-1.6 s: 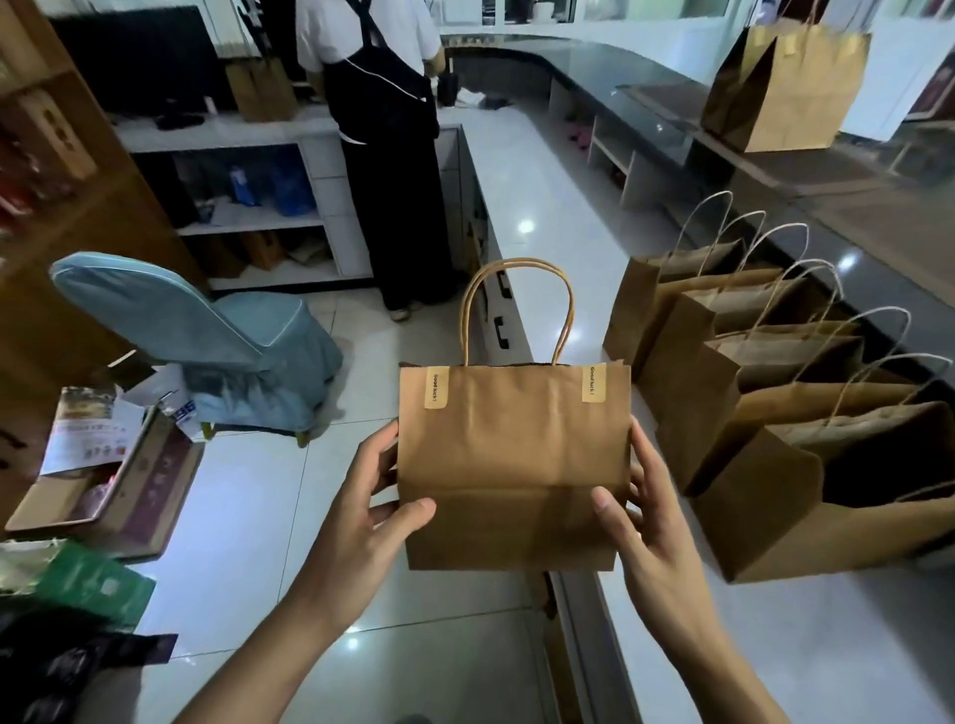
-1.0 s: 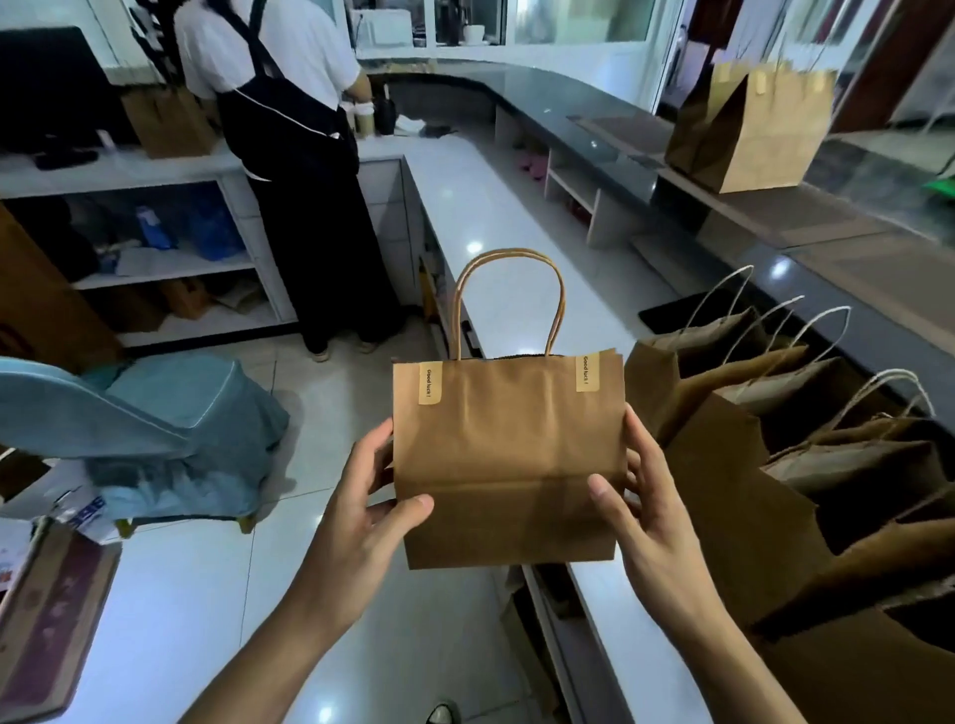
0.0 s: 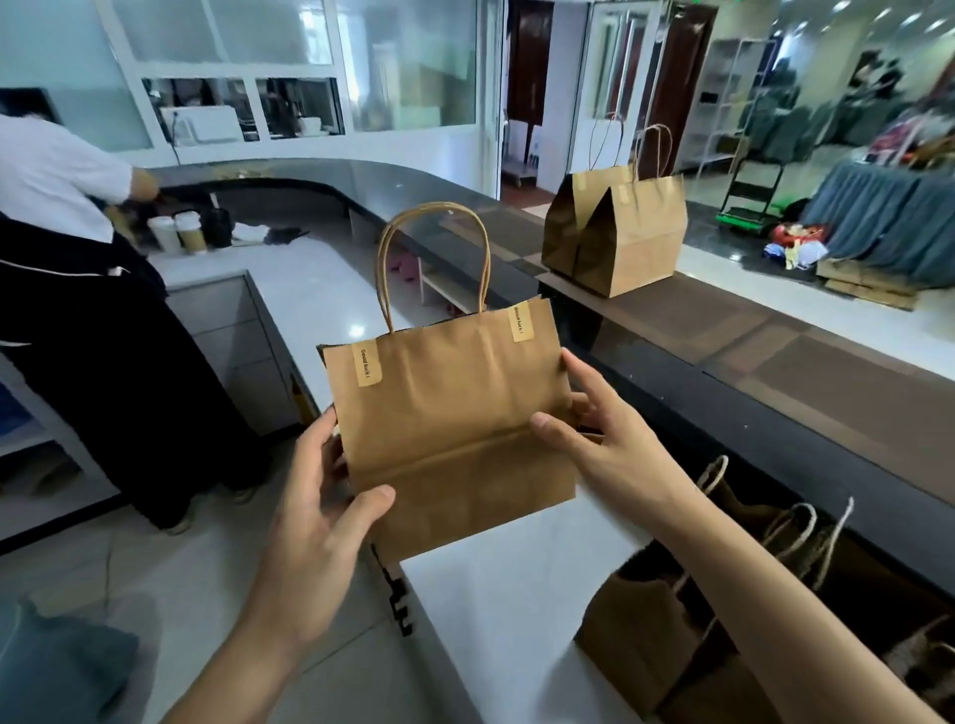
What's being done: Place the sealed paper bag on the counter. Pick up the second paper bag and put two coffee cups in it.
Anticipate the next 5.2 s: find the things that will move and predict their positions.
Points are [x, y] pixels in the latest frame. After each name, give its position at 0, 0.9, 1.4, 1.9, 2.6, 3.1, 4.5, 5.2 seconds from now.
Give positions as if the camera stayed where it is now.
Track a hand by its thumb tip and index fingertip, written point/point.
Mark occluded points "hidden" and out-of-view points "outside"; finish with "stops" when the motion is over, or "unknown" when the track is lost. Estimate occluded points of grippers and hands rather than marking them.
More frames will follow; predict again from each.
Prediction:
sealed brown paper bag with stickers: [452, 425] [650, 284] [671, 288] [691, 281] [705, 268] [703, 263] [702, 273] [702, 273]
open brown paper bag: [654, 624] [654, 624] [654, 624] [654, 624] [654, 624] [654, 624] [654, 624] [670, 591]
left hand: [391, 488]/[363, 406] [638, 323]/[620, 273] [679, 331]/[666, 278] [712, 324]/[700, 266] [719, 309]/[710, 256] [717, 307]/[706, 253] [778, 409]/[808, 383] [712, 484]/[721, 495]
right hand: [537, 408]/[560, 341] [728, 281]/[741, 252] [737, 283]/[749, 257] [732, 280]/[754, 257] [737, 279]/[754, 258] [732, 278]/[748, 255] outside [763, 624]/[742, 598]

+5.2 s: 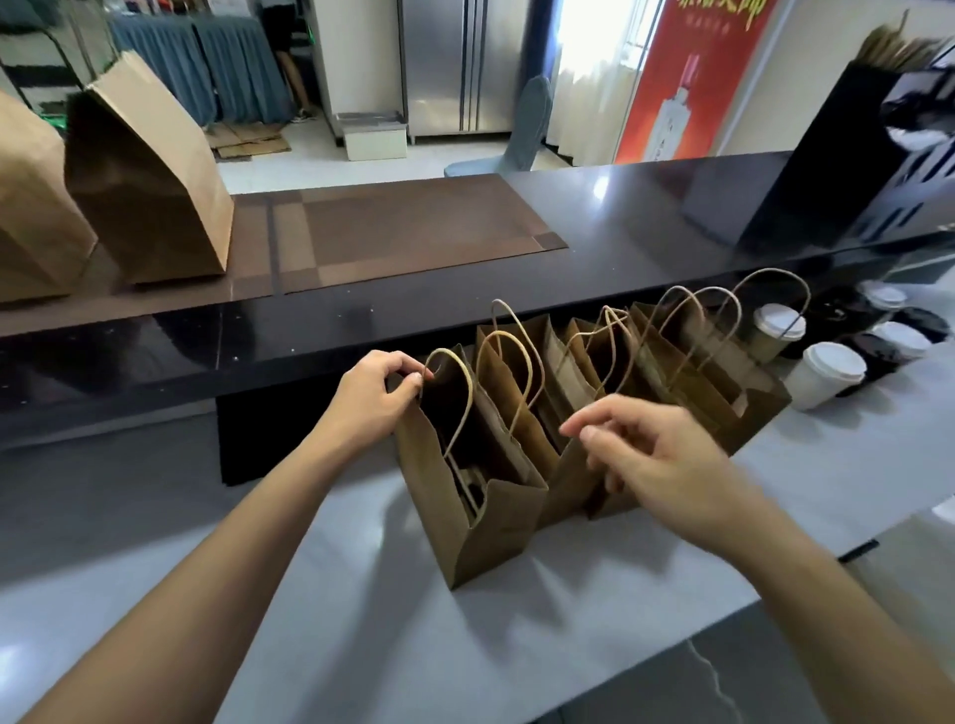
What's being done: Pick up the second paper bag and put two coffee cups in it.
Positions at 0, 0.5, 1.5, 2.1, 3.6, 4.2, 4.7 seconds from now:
open brown paper bag: [466, 475] [449, 487] [454, 512] [529, 561] [876, 621] [883, 558] [890, 528]
left hand: [416, 377]/[429, 378] [392, 417]/[419, 394] [372, 526]/[392, 424] [513, 630]/[531, 494] outside outside outside
right hand: [584, 431]/[562, 431] [503, 488]/[508, 491] [530, 573]/[541, 504] [690, 659]/[709, 582] outside outside outside

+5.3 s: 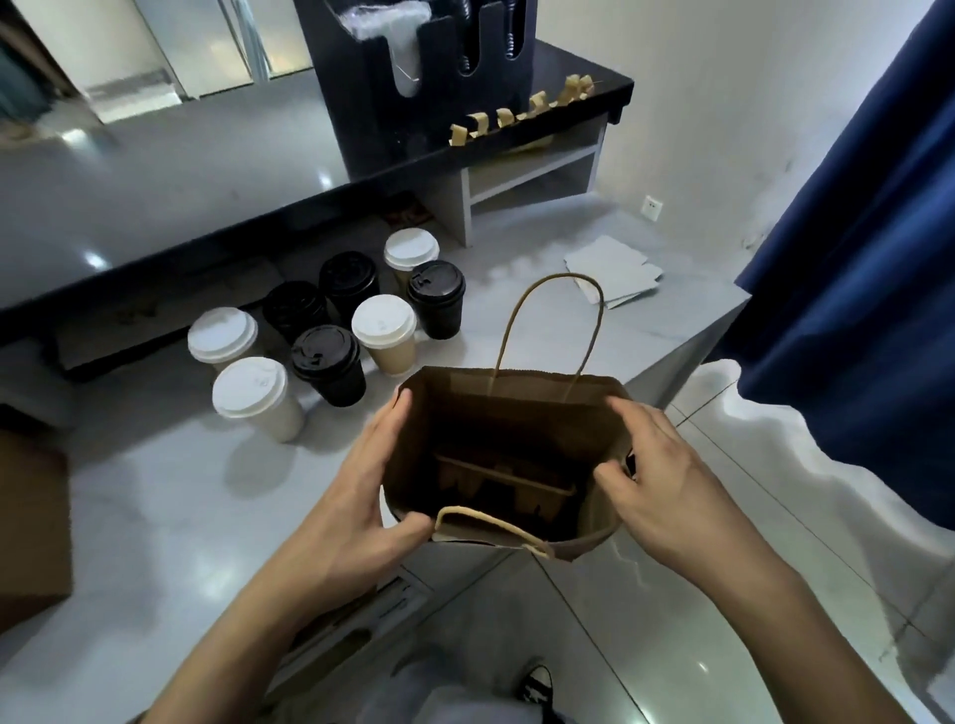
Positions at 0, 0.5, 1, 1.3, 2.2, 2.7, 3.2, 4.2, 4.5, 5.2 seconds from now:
open brown paper bag: [507, 463] [481, 376] [462, 339] [454, 329] [453, 347] [452, 347] [456, 344] [456, 344] [455, 346] [442, 341]
black coffee cup with black lid: [437, 297] [437, 297] [437, 297] [437, 297] [437, 297] [436, 296] [450, 293] [514, 184] [470, 263] [420, 340]
left hand: [431, 513]/[415, 389] [430, 430]/[382, 335] [425, 382]/[355, 310] [433, 372]/[347, 309] [421, 396]/[330, 326] [426, 389]/[339, 331] [407, 354]/[381, 346] [444, 382]/[347, 328] [444, 383]/[345, 326] [450, 376]/[347, 319]
right hand: [599, 447]/[604, 380] [551, 347]/[541, 299] [517, 306]/[495, 269] [496, 299]/[475, 272] [445, 287]/[446, 248] [439, 310]/[438, 264] [456, 305]/[449, 260] [536, 184]/[513, 125] [493, 282]/[455, 207] [442, 369]/[390, 298]

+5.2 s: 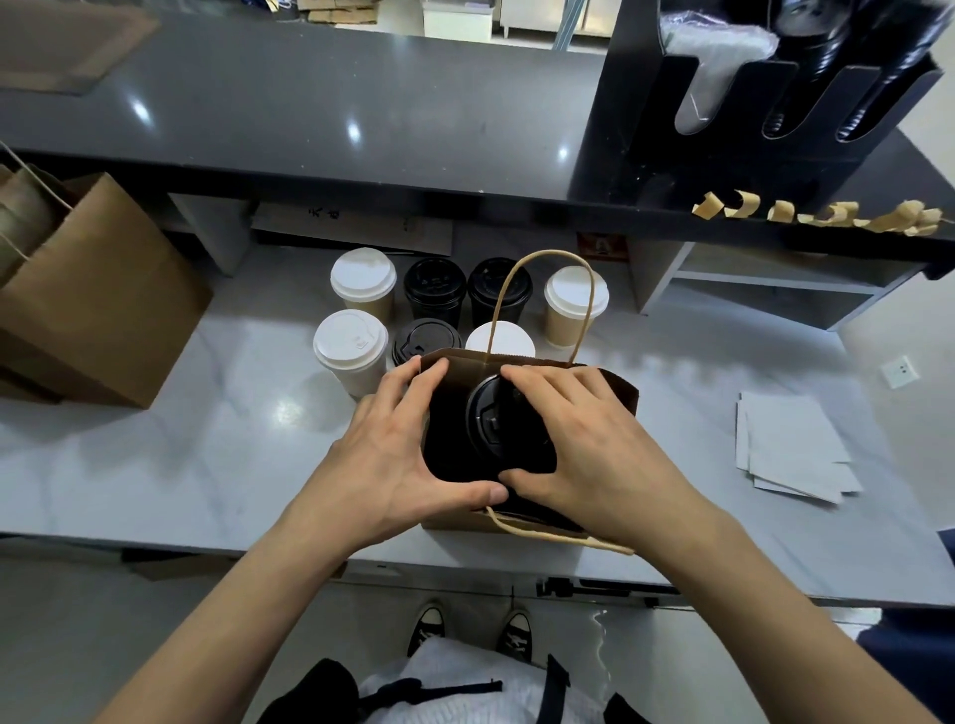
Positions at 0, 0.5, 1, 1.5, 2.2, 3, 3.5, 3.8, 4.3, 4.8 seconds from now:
open brown paper bag: [522, 445] [522, 444] [528, 449] [532, 446] [525, 439] [535, 432] stops
black coffee cup with black lid: [504, 421] [489, 448] [457, 457] [462, 456] stops
tan coffee cup with white lid: [573, 305] [573, 305] [573, 305] [573, 305] [573, 305] [573, 305] [572, 299] [570, 304] [590, 318] [644, 273]
right hand: [505, 468]/[503, 360] [476, 490]/[487, 388] [473, 485]/[452, 407] [476, 493]/[434, 419] [481, 469]/[455, 381] [588, 310]/[591, 261] [558, 318]/[587, 263] [560, 323]/[588, 276] [577, 337]/[614, 293] [642, 292]/[690, 226]

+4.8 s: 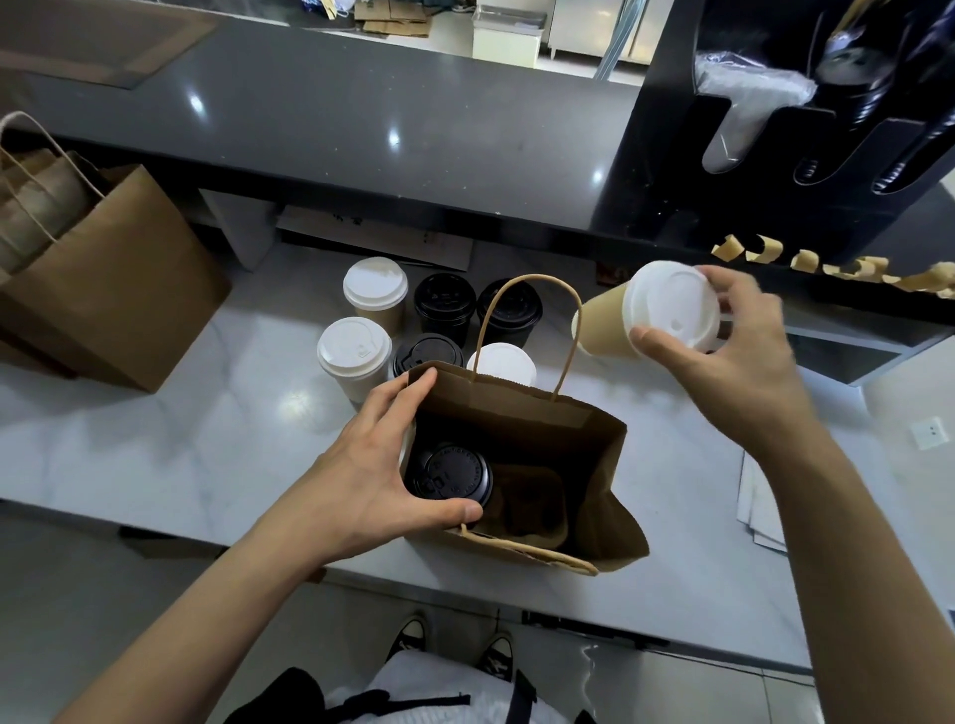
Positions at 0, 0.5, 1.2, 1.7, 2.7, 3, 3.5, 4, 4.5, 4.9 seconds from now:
open brown paper bag: [519, 470] [515, 471] [500, 469] [513, 467] [514, 470] [513, 469] [515, 471] [521, 488] [579, 520] [671, 501]
black coffee cup with black lid: [451, 476] [451, 476] [451, 476] [451, 476] [451, 476] [451, 476] [451, 476] [453, 490] [504, 513] [598, 502]
tan coffee cup with white lid: [649, 313] [672, 395] [536, 464] [549, 481] [540, 497] [539, 498] [536, 498] [539, 516] [591, 551] [685, 529]
left hand: [476, 519]/[436, 363] [473, 519]/[436, 364] [473, 526]/[438, 367] [474, 529]/[439, 368] [473, 532]/[440, 369] [472, 532]/[443, 368] [470, 531]/[443, 370] [466, 536]/[452, 374] [520, 568]/[517, 395] [629, 549]/[598, 387]
right hand: [644, 333]/[702, 270] [713, 458]/[720, 315] [540, 518]/[540, 399] [553, 510]/[541, 417] [565, 495]/[531, 442] [568, 484]/[546, 458] [551, 509]/[533, 440] [622, 504]/[625, 463] [704, 555]/[705, 494] [783, 522]/[771, 467]

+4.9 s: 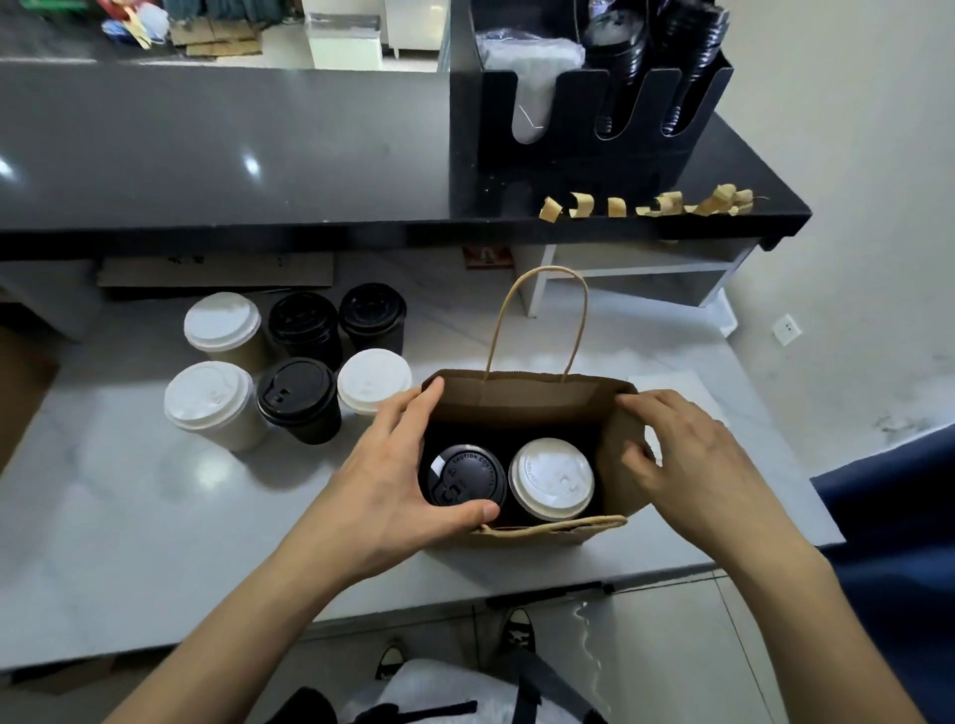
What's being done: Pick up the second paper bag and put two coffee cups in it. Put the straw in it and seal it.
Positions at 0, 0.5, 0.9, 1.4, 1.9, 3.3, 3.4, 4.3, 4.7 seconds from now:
open brown paper bag: [533, 457] [572, 401] [572, 382] [576, 382] [576, 382] hidden hidden hidden hidden
black coffee cup with black lid: [467, 479] [530, 418] [527, 394] [532, 388] [532, 388] hidden hidden hidden hidden
tan coffee cup with white lid: [551, 479] [599, 415] [599, 390] [599, 382] [599, 382] hidden hidden hidden hidden
left hand: [495, 515]/[443, 370] [553, 441]/[479, 332] [546, 403]/[482, 319] [515, 354]/[491, 321] [517, 283]/[512, 259] [547, 140]/[547, 126] [572, 90]/[572, 68] outside outside
right hand: [636, 445]/[620, 399] [650, 380]/[633, 348] [640, 354]/[630, 323] [654, 327]/[643, 305] [650, 257]/[640, 242] [601, 66]/[596, 64] [606, 21]/[601, 21] outside outside

